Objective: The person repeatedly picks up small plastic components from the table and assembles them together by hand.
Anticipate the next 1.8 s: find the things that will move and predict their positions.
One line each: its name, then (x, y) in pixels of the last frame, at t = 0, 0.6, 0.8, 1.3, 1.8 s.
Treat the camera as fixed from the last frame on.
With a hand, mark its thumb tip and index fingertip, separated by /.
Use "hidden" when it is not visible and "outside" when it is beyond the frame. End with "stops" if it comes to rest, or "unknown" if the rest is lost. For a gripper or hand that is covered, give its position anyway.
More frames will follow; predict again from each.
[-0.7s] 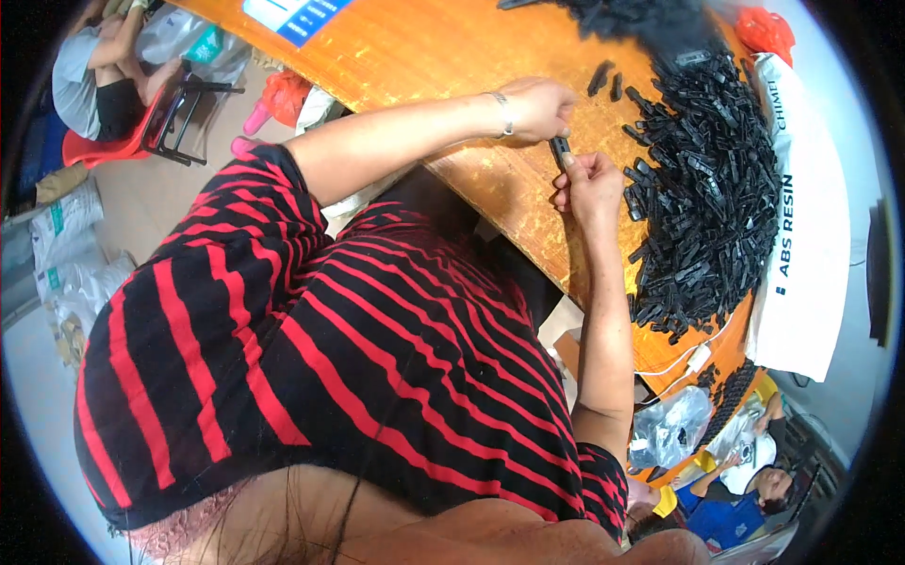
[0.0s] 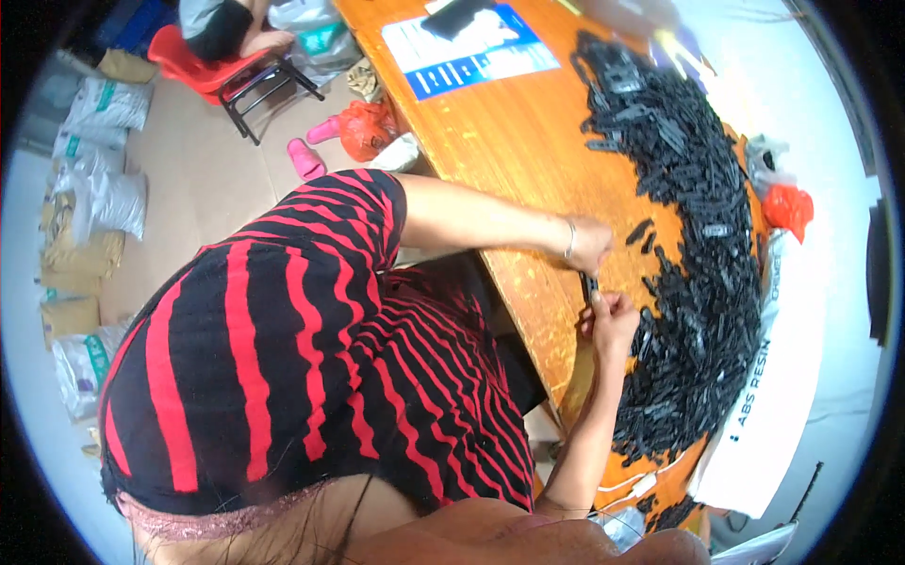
small black plastic clip: (590, 287) (580, 297) (578, 299) (576, 303) (586, 294)
left hand: (590, 276)/(589, 264) (579, 280)/(577, 268) (581, 286)/(578, 271) (577, 288)/(573, 275) (572, 290)/(569, 275)

